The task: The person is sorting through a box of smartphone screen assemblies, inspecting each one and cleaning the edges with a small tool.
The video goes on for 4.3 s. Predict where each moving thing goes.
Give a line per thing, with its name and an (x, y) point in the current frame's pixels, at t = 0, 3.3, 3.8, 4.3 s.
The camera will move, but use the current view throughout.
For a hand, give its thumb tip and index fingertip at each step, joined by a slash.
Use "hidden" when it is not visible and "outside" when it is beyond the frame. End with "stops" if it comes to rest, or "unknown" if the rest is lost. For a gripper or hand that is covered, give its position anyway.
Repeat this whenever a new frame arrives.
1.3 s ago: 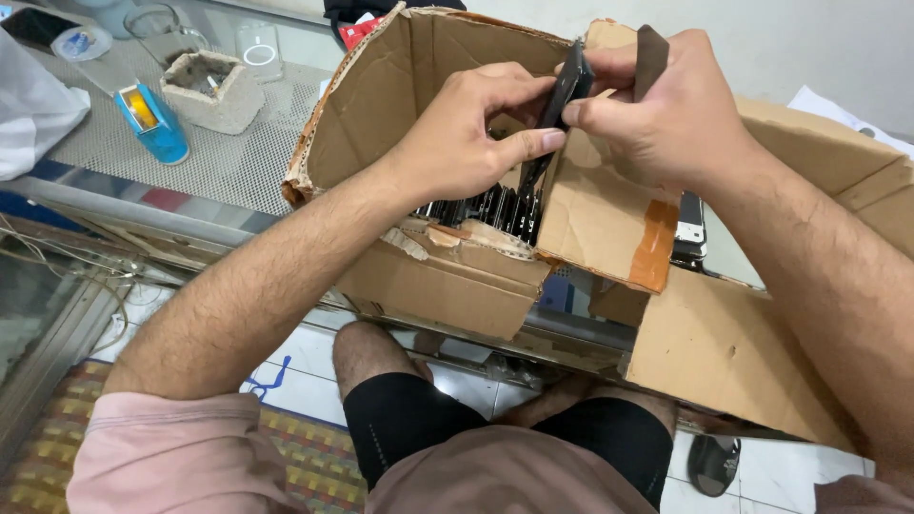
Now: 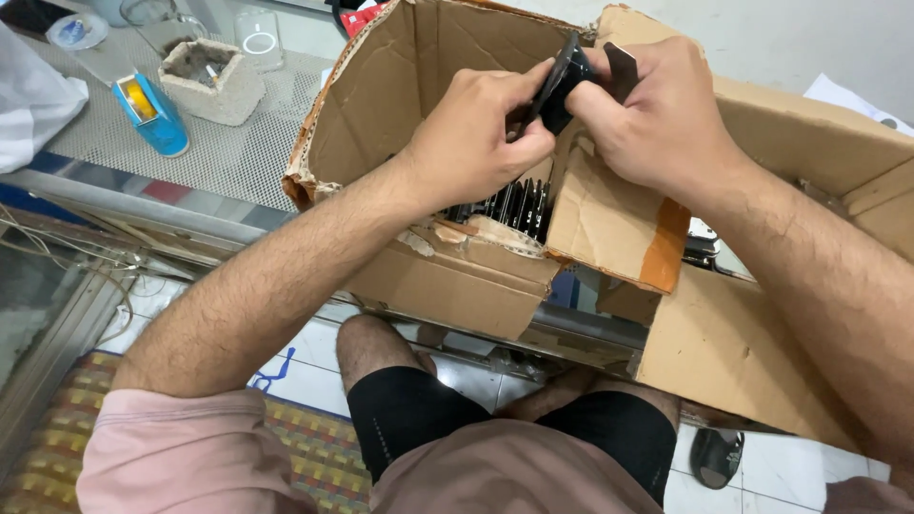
black phone screen assembly: (557, 89) hidden hidden (836, 256)
left hand: (538, 128)/(566, 99) (496, 130)/(496, 146) (528, 175)/(531, 171) (518, 168)/(530, 159)

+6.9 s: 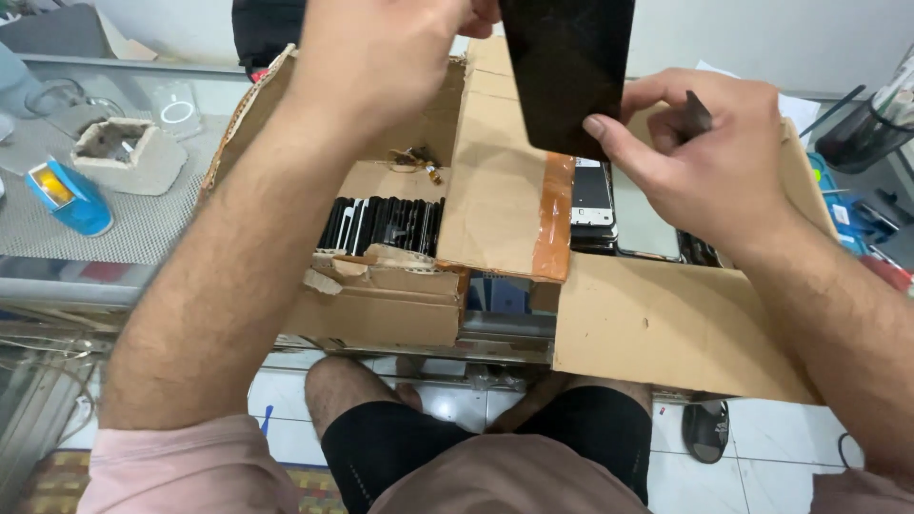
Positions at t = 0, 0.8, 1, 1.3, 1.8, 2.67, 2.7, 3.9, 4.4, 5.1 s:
silver-backed phone screen with orange flex cable: (568, 50) (599, 75) (612, 89) (619, 107) (603, 107) (580, 93) (577, 92) (575, 94) (576, 97) (579, 103)
thin metal pry tool: (695, 117) (771, 131) (789, 134) (736, 149) (694, 152) (627, 156) (624, 156) (617, 151) (619, 152) (623, 157)
black adhesive strip: hidden (634, 143) (616, 175) (614, 183) (606, 182) (579, 162) (578, 160) (577, 160) (574, 163) (574, 168)
left hand: (470, 7)/(497, 19) (557, 85)/(568, 113) (570, 88)/(566, 118) (576, 104)/(580, 128) (573, 120)/(590, 111) (538, 108)/(546, 99) (538, 108)/(548, 97) (533, 102)/(544, 92) (536, 105)/(532, 103) (539, 111)/(521, 112)
right hand: (595, 112)/(615, 119) (640, 153)/(663, 128) (695, 132)/(698, 109) (650, 155)/(658, 147) (662, 171)/(687, 133) (623, 164)/(627, 141) (619, 164)/(623, 141) (627, 150)/(621, 138) (632, 151)/(622, 139) (631, 160)/(630, 149)

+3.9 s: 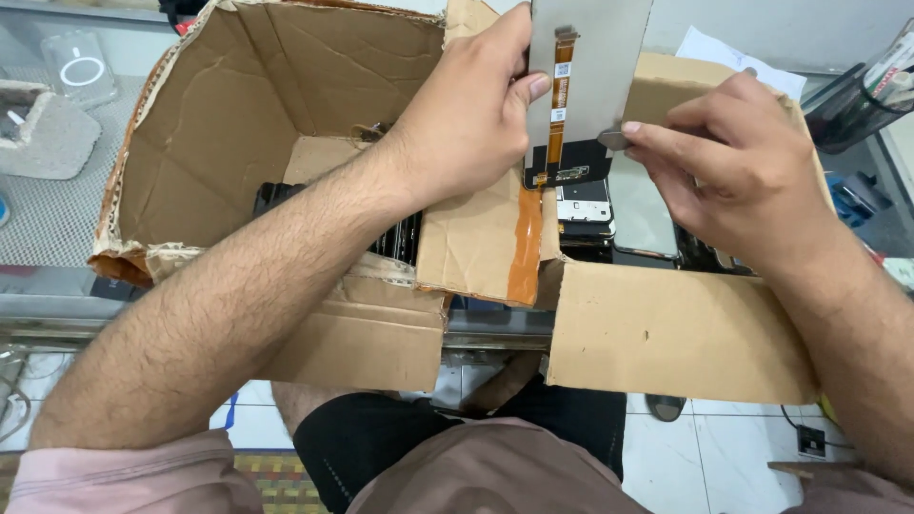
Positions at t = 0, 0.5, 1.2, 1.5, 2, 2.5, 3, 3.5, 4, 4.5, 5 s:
silver-backed phone screen with orange flex cable: (584, 71) (583, 75) (587, 83) (582, 85) (579, 86) (582, 87) (580, 86) (572, 85) stops
thin metal pry tool: (626, 140) (626, 141) (630, 147) (624, 150) (617, 153) (619, 152) (613, 156) (636, 194) (612, 207) (630, 228) (627, 223)
black adhesive strip: (583, 153) (578, 155) (578, 161) (576, 161) (577, 160) (579, 160) (578, 161) (571, 159) (567, 164) (573, 188) (573, 188)
left hand: (532, 80)/(547, 68) (534, 83)/(531, 81) (537, 90)/(517, 92) (538, 89)/(534, 86) (532, 90)/(536, 83) (537, 91)/(535, 85) (534, 90)/(548, 79) (530, 87)/(532, 83) stops
right hand: (635, 139)/(632, 125) (640, 140)/(633, 127) (639, 149)/(641, 138) (629, 159)/(632, 138) (621, 157)/(621, 136) (621, 154)/(623, 135) (611, 162)/(606, 150) (584, 170)/(605, 138) (593, 164)/(590, 164) (601, 197)/(592, 190) (599, 198)/(594, 194)

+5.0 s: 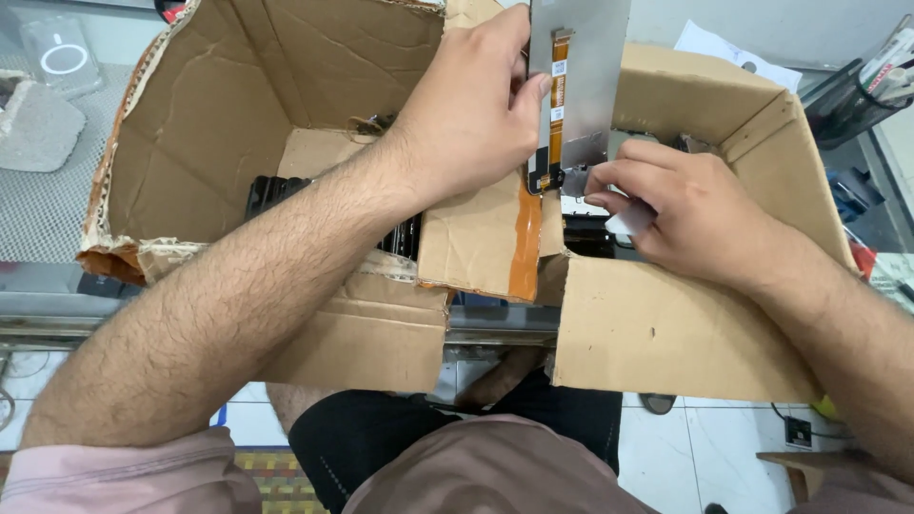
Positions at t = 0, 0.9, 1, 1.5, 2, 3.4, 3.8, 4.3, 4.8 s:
silver-backed phone screen with orange flex cable: (577, 77) (570, 78) (572, 77) (574, 76) (574, 78) (720, 195) (718, 197) (732, 197) (732, 197)
thin metal pry tool: (630, 217) (630, 191) (627, 189) (698, 133) (739, 119) (765, 169) (734, 194) hidden hidden
black adhesive strip: (576, 181) (582, 171) (581, 166) (615, 138) hidden hidden hidden hidden hidden
left hand: (537, 79)/(531, 76) (540, 78)/(540, 67) (541, 77)/(536, 73) (541, 75)/(539, 70) (545, 79)/(534, 77) (560, 137)/(554, 142) (608, 131)/(601, 133) (354, 330)/(302, 269) (281, 305)/(289, 282)
right hand: (601, 191)/(596, 187) (623, 179)/(602, 154) (604, 181)/(594, 164) (626, 151)/(622, 158) (723, 141)/(730, 150) (755, 197)/(784, 212) (724, 215)/(745, 220) (701, 297)/(736, 276) (677, 223)/(705, 206)

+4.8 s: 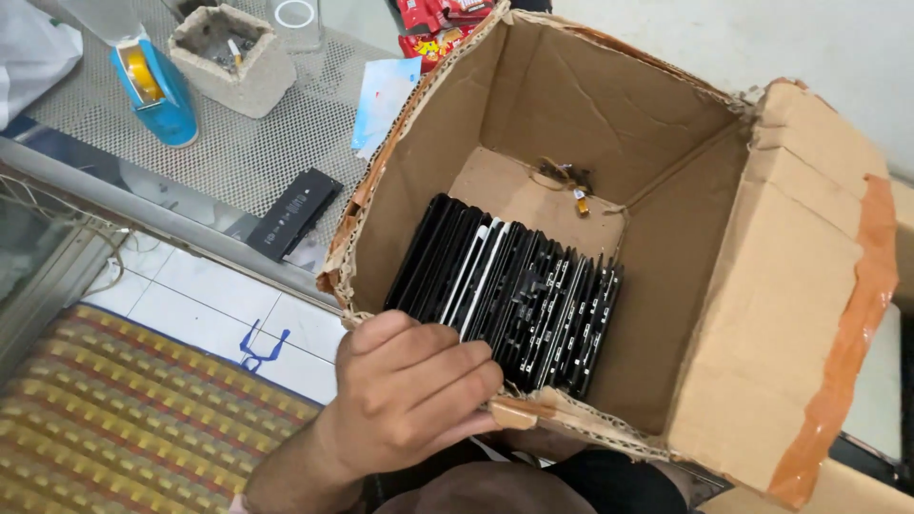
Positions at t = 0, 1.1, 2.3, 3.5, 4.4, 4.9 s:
left hand: (505, 420)/(493, 371) (529, 420)/(506, 371) (593, 225)/(578, 215) (616, 278)/(593, 266) (861, 153)/(892, 127) outside
right hand: (847, 388)/(891, 382) outside (875, 504)/outside (875, 500)/outside (902, 502)/outside outside

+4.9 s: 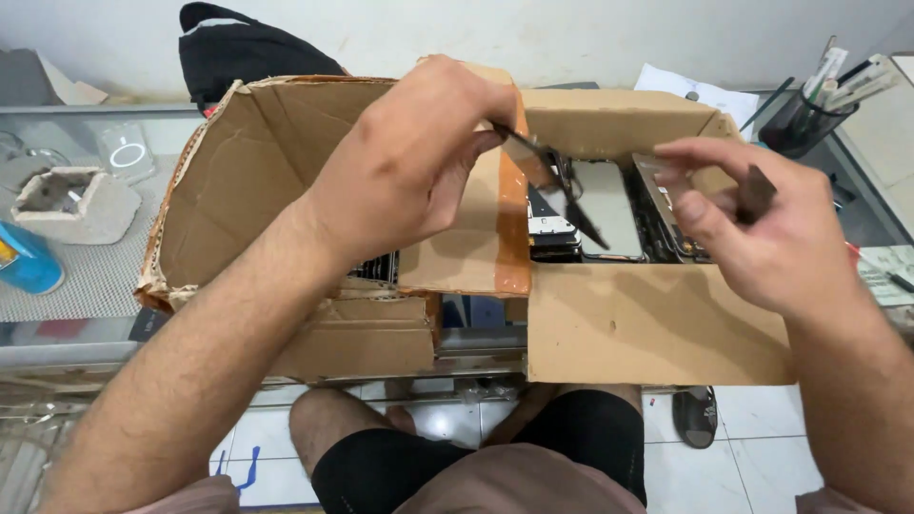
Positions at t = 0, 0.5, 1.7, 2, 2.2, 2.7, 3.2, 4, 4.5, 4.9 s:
black-backed phone screen with metal frame: (543, 174) (558, 196) (538, 112) (518, 122) (521, 121) (523, 129) stops
thin metal pry tool: (754, 193) (633, 192) (636, 165) (588, 170) (594, 172) (546, 160) (505, 199) hidden hidden hidden
left hand: (490, 125)/(511, 130) (508, 180)/(514, 176) (513, 109)/(525, 92) (495, 134)/(487, 117) (489, 144)/(489, 134) (495, 151)/(489, 136) (492, 157)/(475, 140) stops
right hand: (677, 195)/(665, 159) (563, 249)/(576, 153) (567, 182)/(562, 181) (537, 183)/(535, 190) (542, 184)/(537, 184) (542, 158)/(542, 155) (512, 203)/(512, 194) (518, 192)/(510, 188) (523, 185)/(502, 189) (523, 186)/(498, 191)

